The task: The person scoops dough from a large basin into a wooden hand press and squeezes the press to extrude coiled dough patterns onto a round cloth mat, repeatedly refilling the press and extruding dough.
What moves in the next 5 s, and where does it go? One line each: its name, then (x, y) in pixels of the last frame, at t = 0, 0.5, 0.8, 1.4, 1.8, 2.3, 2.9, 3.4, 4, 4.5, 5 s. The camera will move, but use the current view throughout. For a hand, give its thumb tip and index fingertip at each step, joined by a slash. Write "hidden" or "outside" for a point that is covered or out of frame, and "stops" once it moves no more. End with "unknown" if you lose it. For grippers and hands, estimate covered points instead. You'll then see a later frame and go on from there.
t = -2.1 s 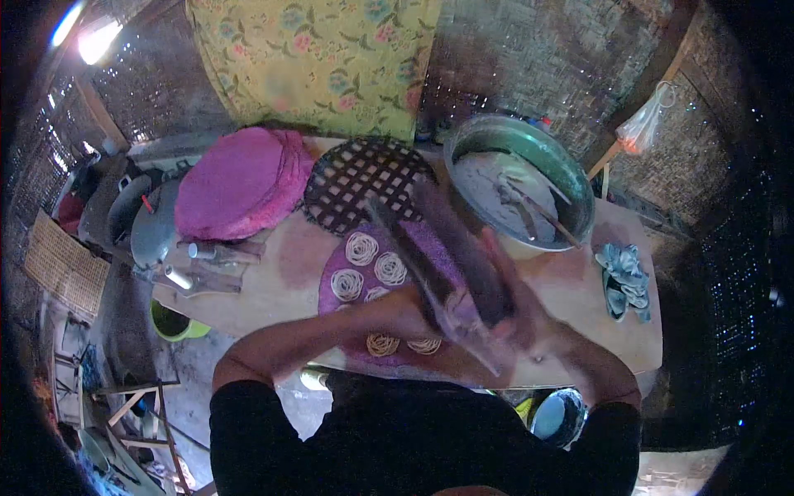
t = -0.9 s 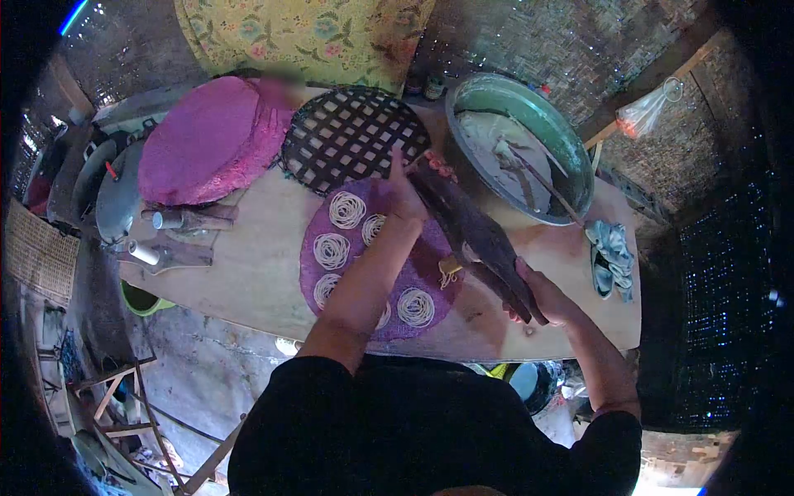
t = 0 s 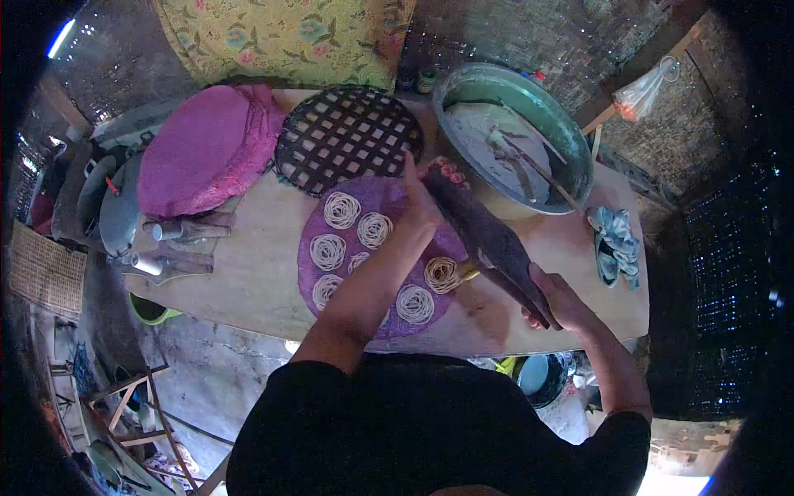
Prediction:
wooden hand press with brass cylinder: (489, 246) (503, 249) (507, 241) (515, 237) (476, 226) (420, 223) (426, 225) (452, 221) (459, 213) (479, 209) (477, 200)
left hand: (404, 150)/(438, 163) (448, 220)/(452, 237) (467, 236)/(467, 261) (439, 288)/(446, 245) (335, 85)/(416, 86) (311, 146)/(341, 159) (310, 138)/(338, 156) (361, 151)/(396, 158) (422, 219)/(428, 230) (387, 266)/(377, 226) (308, 298)/(297, 289)
right hand: (535, 267)/(524, 301) (550, 274)/(532, 299) (547, 270)/(531, 290) (556, 272)/(536, 290) (535, 245)/(500, 272) (464, 227)/(462, 267) (473, 233)/(470, 273) (498, 239)/(491, 266) (503, 235)/(491, 256) (519, 238)/(502, 256) (523, 236)/(493, 252)

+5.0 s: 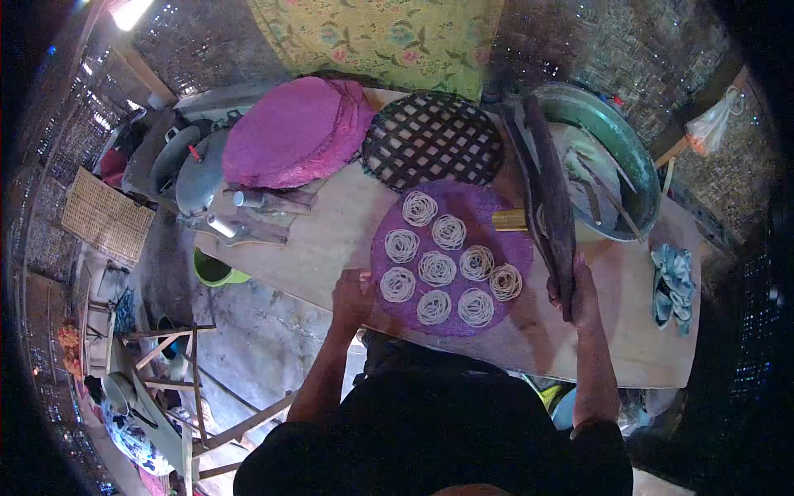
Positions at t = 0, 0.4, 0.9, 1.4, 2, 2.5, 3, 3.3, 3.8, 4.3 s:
wooden hand press with brass cylinder: (546, 213) (555, 215) (519, 233) (448, 266) (449, 260) (462, 263) (482, 249) (483, 246) (496, 236) (462, 251)
round purple cloth mat: (452, 257) (438, 255) (409, 242) stops
left hand: (373, 282)/(365, 273) (355, 252)/(353, 245) (424, 115)/(447, 106) (351, 188)/(375, 207) (331, 179)/(356, 198) (357, 179)/(383, 199) (450, 237)/(462, 245) (452, 240)/(461, 251) (442, 304)/(440, 265) (450, 287)/(442, 236)
right hand: (583, 254)/(554, 266) (590, 258)/(559, 270) (575, 270)/(544, 284) (488, 269)/(488, 308) (490, 266)/(501, 300) (503, 277)/(507, 303) (524, 270)/(516, 294) (520, 265)/(513, 283) (531, 260)/(520, 274) (523, 278)/(512, 294)

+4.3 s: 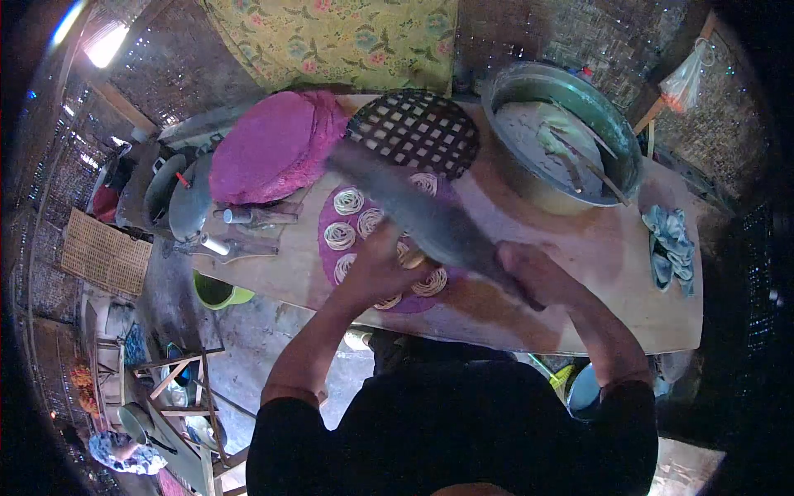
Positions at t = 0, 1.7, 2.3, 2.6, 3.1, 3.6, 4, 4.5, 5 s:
wooden hand press with brass cylinder: (437, 233) (365, 50) (397, 51) (392, 57) (451, 77) (488, 93) (463, 71) (520, 21) (529, 30)
spatula with reddish wooden handle: (595, 170) (580, 154) (576, 126) (573, 133) (581, 147) (553, 115) (570, 85) (619, 92) (575, 110)
left hand: (430, 270)/(417, 222) (369, 29)/(374, 10) (404, 25)/(399, 21) (403, 32)/(383, 21) (473, 68)/(469, 58) (524, 117)/(521, 90) (493, 74)/(486, 63) (565, 44)/(556, 25) (570, 41)/(566, 33)
right hand: (500, 250)/(494, 269) (577, 156)/(594, 145) (631, 174)/(630, 146) (618, 176)/(614, 149) (642, 178)/(621, 179) (594, 157)/(587, 124) (663, 139)/(637, 93) (678, 158)/(670, 133) (619, 153)/(603, 149)

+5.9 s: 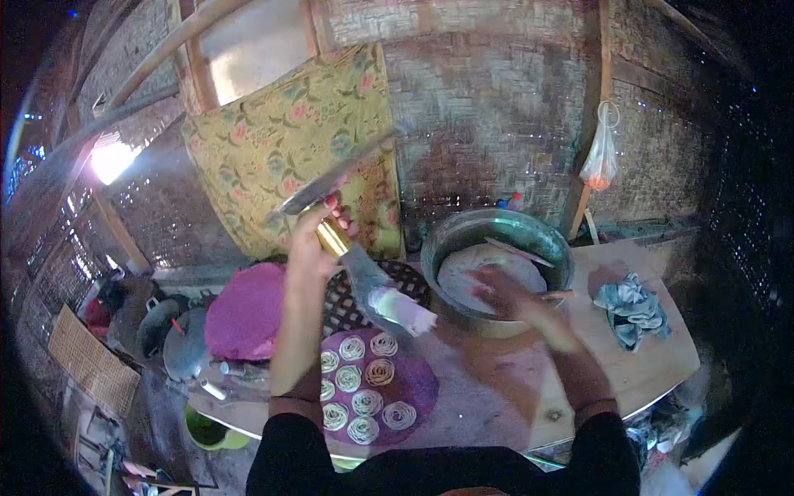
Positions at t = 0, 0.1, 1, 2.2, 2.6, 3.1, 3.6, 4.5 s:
wooden hand press with brass cylinder: (335, 236) (352, 259) (405, 359) (402, 351) (397, 349) (400, 353) (428, 346) (425, 342)
left hand: (338, 207)/(344, 195) (334, 220)/(351, 206) (418, 396)/(415, 374) (330, 321)/(348, 315) (318, 314)/(334, 309) (321, 315)/(338, 313) (387, 328)/(406, 335) (403, 352)/(410, 350)
right hand: (486, 291)/(478, 281) (455, 295)/(420, 307) (435, 395)/(435, 317) (431, 338)/(440, 370) (431, 335)/(444, 369) (429, 344)/(444, 374) (464, 346)/(460, 370) (461, 343)/(457, 366)

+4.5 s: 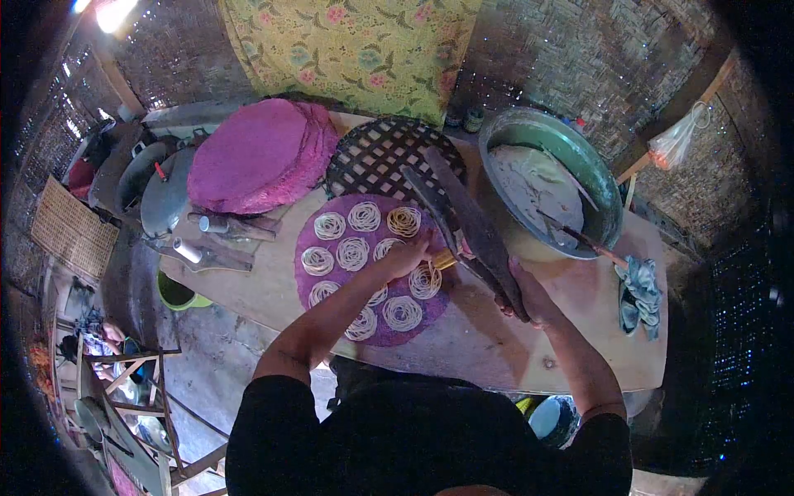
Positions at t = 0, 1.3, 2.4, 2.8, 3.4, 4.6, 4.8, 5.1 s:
wooden hand press with brass cylinder: (471, 242) (517, 235) (530, 236) (533, 239) (497, 237) (431, 198) (435, 213) (455, 210)
left hand: (429, 240)/(432, 238) (430, 265)/(447, 262) (442, 265)/(443, 260) (430, 265)/(431, 261) (405, 142)/(437, 143) (349, 133)/(372, 139) (353, 144)/(377, 151) (383, 135)/(409, 145)
right hand: (515, 259)/(497, 283) (560, 268)/(523, 285) (568, 274)/(531, 289) (573, 280)/(533, 292) (547, 270)/(510, 285) (475, 206)/(483, 248) (478, 214)/(481, 256) (497, 224)/(501, 260)

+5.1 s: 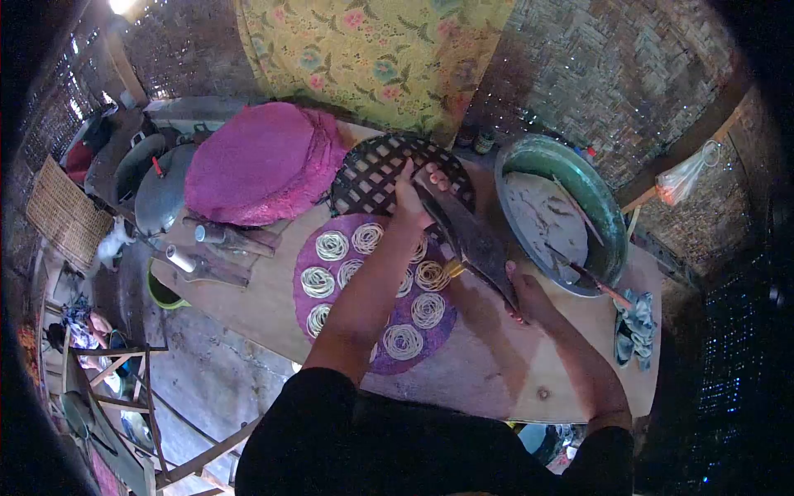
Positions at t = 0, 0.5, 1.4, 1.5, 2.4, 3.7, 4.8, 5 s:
wooden hand press with brass cylinder: (469, 246) (471, 240) (465, 231) (464, 228) (516, 254) (616, 251) (620, 277) (616, 280)
round pink cloth mat: (252, 161) (252, 161) (252, 161) (252, 161) (252, 161) (246, 160) (364, 279) (365, 292)
left hand: (398, 158)/(426, 172) (412, 151)/(452, 154) (442, 235)/(442, 236) (442, 242)/(445, 240) (435, 292)/(433, 257) (277, 187)/(265, 177) (407, 327)/(415, 301) (413, 336)/(418, 314)
right hand: (511, 263)/(510, 297) (516, 265)/(508, 297) (508, 263)/(502, 279) (508, 260)/(503, 282) (547, 295)/(525, 311) (610, 318)/(574, 304) (614, 332)/(578, 320) (610, 338)/(575, 326)

